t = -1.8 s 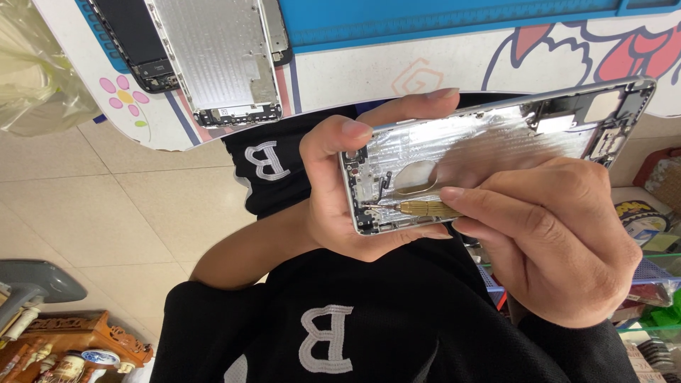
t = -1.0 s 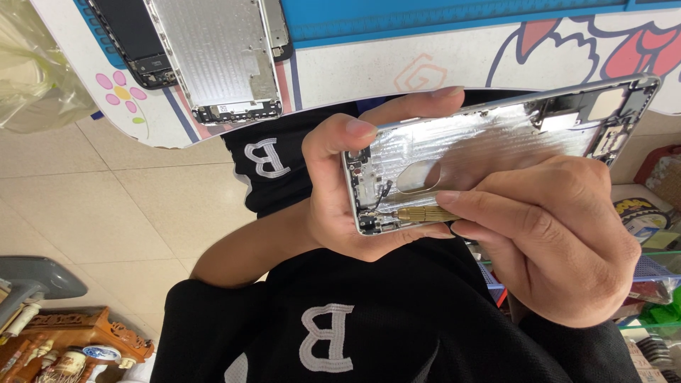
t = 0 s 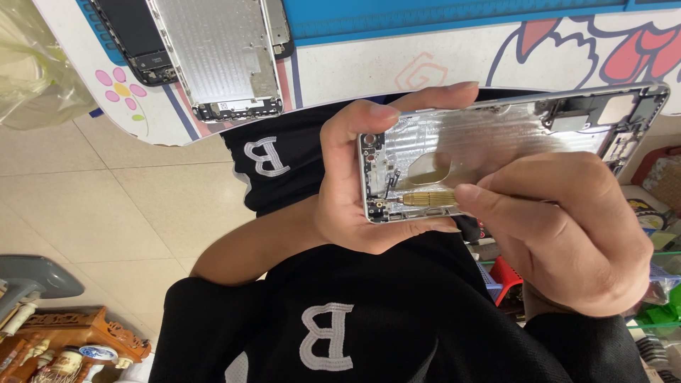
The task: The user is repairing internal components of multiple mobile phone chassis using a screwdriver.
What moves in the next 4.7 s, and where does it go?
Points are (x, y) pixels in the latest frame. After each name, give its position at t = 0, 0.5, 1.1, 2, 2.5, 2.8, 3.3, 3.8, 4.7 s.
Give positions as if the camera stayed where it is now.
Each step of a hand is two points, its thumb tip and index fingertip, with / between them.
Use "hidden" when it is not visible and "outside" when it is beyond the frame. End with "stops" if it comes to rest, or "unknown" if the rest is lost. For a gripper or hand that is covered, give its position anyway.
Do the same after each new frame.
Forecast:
silver phone chassis with speaker module: (509, 151) (508, 150) (504, 148) (478, 161) (427, 175) (421, 185) (418, 184) (416, 203) (448, 171)
gold precision screwdriver: (442, 198) (440, 198) (446, 196) (469, 201) (540, 157) (526, 178) (524, 173) (500, 188) (399, 198)
left hand: (447, 226)/(391, 118) (444, 229)/(386, 110) (449, 230)/(391, 111) (427, 226)/(371, 63) (397, 152)/(419, 71) (391, 141)/(433, 120) (392, 143)/(433, 124) (299, 158)/(424, 139) (297, 163)/(372, 128)
right hand: (462, 200)/(467, 190) (446, 210)/(460, 183) (450, 203)/(466, 175) (486, 201)/(512, 179) (480, 191)/(510, 155) (459, 194)/(500, 166) (456, 194)/(492, 162) (475, 204)/(493, 167) (405, 214)/(424, 190)

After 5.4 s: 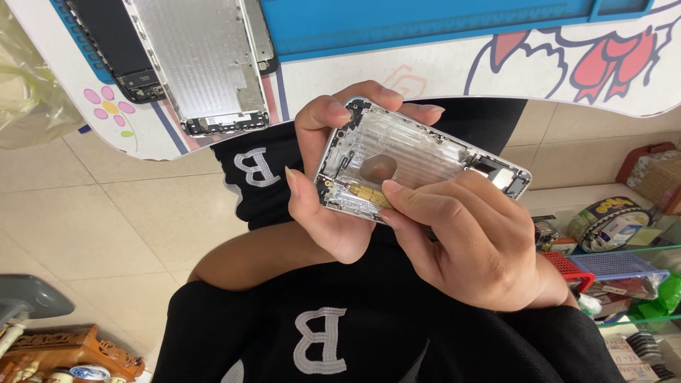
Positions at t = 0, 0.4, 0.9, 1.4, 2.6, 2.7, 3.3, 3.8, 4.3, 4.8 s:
silver phone chassis with speaker module: (421, 172) (419, 170) (411, 166) (409, 168) (402, 181) (404, 178) (409, 170) (405, 147) (406, 28) outside
gold precision screwdriver: (376, 197) (371, 195) (360, 192) (367, 197) (510, 178) (512, 181) (511, 177) (501, 153) (505, 25) (504, 21)
left hand: (286, 168)/(353, 138) (284, 166)/(353, 136) (280, 163)/(348, 137) (277, 167)/(347, 139) (362, 140)/(379, 71) (364, 137)/(381, 74) (370, 128)/(390, 74) (373, 127)/(360, 43) (395, 157)/(347, 55) (394, 126)/(390, 70)
right hand: (384, 206)/(399, 189) (379, 205)/(395, 189) (366, 206)/(384, 197) (370, 205)/(376, 209) (448, 185)/(471, 191) (449, 185)/(472, 191) (451, 183)/(472, 189) (445, 166)/(467, 173) (432, 64)/(468, 60) (453, 66)/outside

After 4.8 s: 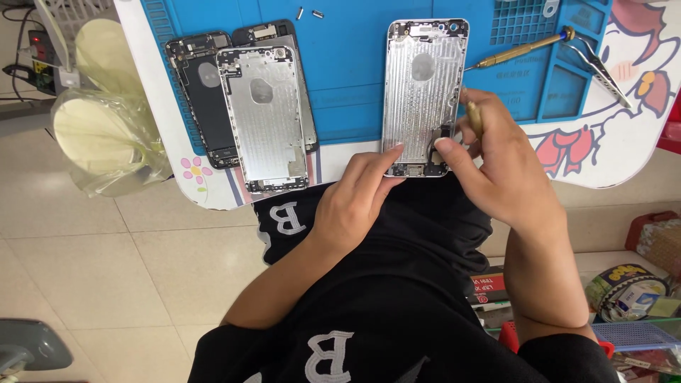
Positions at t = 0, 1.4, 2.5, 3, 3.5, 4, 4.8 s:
silver phone chassis with speaker module: (422, 100) (421, 86) stops
bare silver phone chassis: (266, 122) (266, 122) (266, 122) (266, 122) (266, 122) (266, 122) (285, 133)
gold precision screwdriver: (475, 117) (513, 113) (488, 59) outside (415, 20) (472, 98) (520, 127)
left hand: (401, 182)/(399, 145) outside (415, 225)/(426, 217) (406, 220)/(414, 214) (405, 217)/(411, 209) (357, 217)/(351, 205) (321, 165)/(269, 121)
right hand: (443, 143)/(461, 98) (506, 113)/(510, 112) (488, 70)/(494, 54) outside unknown

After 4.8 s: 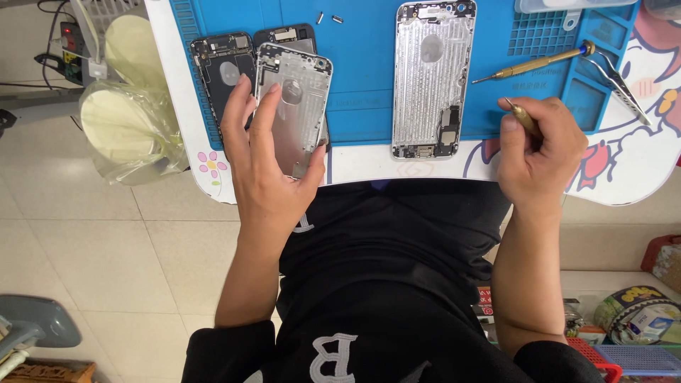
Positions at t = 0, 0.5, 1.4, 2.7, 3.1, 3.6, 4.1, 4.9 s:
bare silver phone chassis: (289, 115) (268, 111) (266, 111) (257, 97) (251, 119) (388, 197) (376, 172) (372, 181)
gold precision screwdriver: (526, 120) (522, 123) (372, 201) (391, 198) (398, 201) (424, 211) (435, 200) (369, 151)
left hand: (323, 149)/(273, 97) (295, 146)/(252, 102) (285, 146)/(224, 108) (290, 130)/(194, 65) (282, 153)/(192, 70) (374, 196)/(394, 138) (321, 122)/(412, 130) (318, 116)/(376, 114)
right hand: (509, 115)/(508, 112) (507, 116)/(506, 114) (367, 207)/(369, 154) (384, 207)/(382, 184) (394, 204)/(399, 189) (426, 217)/(424, 201) (438, 198)/(442, 185) (391, 164)/(380, 143)

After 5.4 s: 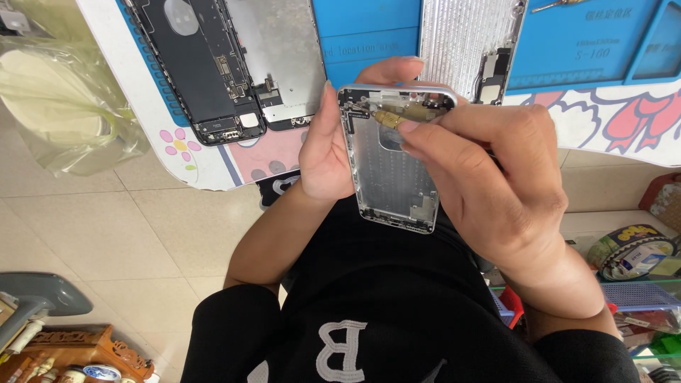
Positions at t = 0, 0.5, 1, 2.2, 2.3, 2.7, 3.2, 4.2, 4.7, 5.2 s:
bare silver phone chassis: (396, 163) (397, 163) (397, 161) (385, 155) (386, 155) (384, 153) (383, 152) (388, 152) stops
gold precision screwdriver: (394, 121) (397, 119) (398, 117) (384, 99) (384, 97) (371, 83) (373, 86) (377, 92) (375, 101) (362, 97)
left hand: (327, 84)/(403, 83) (331, 80)/(410, 82) (333, 76)/(412, 86) (330, 59)/(407, 77) (331, 58)/(410, 74) (331, 56)/(412, 63) (326, 56)/(404, 66) (330, 56)/(411, 57) stops
right hand: (416, 145)/(410, 128) (418, 145)/(420, 128) (420, 140)/(420, 121) (413, 138)/(368, 120) (417, 133)/(371, 118) (429, 117)/(371, 99) (409, 106)/(370, 92) (410, 109)/(391, 93) (407, 113)/(386, 95) (405, 107)/(381, 97)

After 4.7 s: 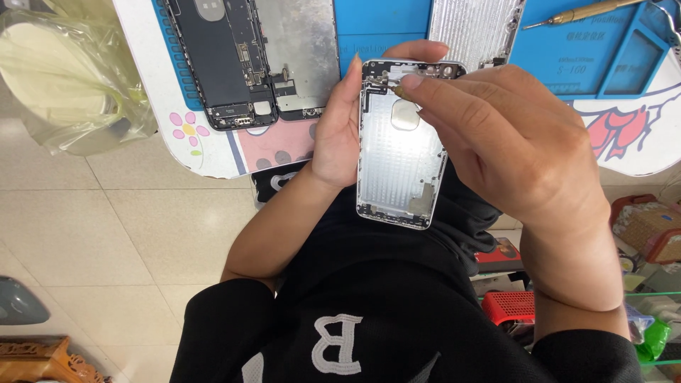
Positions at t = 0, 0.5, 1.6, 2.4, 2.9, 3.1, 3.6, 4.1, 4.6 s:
right hand: (431, 107)/(421, 86) (430, 101)/(417, 87) (445, 99)/(406, 64) (415, 106)/(401, 81) (423, 109)/(413, 89) (422, 108)/(415, 89) (425, 103)/(416, 89) (442, 100)/(428, 99) (430, 96)/(412, 88)

